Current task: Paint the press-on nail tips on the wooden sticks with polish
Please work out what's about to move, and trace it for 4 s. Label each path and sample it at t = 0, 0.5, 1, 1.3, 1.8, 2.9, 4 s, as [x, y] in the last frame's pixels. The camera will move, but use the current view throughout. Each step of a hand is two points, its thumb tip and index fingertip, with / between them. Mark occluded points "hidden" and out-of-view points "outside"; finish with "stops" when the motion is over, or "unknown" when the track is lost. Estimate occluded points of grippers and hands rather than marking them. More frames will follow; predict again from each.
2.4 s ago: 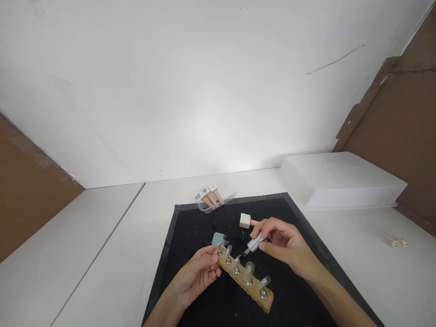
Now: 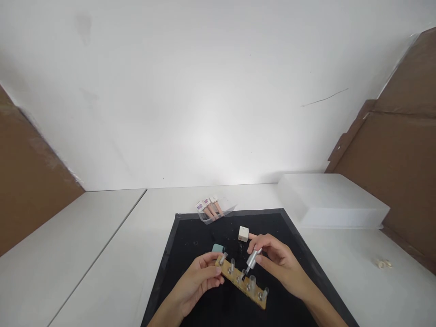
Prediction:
wooden stand with clear nail tips: [241, 282] [241, 283] [241, 279] [234, 263] [223, 246] [202, 249] [203, 247]
silver-capped nail polish brush: [252, 260] [247, 263] [256, 248] [265, 238] [257, 261] [247, 251] [240, 256]
left hand: [227, 266]/[227, 258] [226, 267]/[227, 259] [224, 265]/[225, 256] [214, 254]/[215, 244] [202, 247]/[200, 234] [214, 250]/[212, 240] [212, 247]/[209, 237]
right hand: [257, 253]/[255, 252] [251, 256]/[250, 259] [259, 242]/[257, 244] [264, 227]/[261, 229] [248, 253]/[241, 246] [243, 246]/[242, 244] [241, 259]/[239, 260]

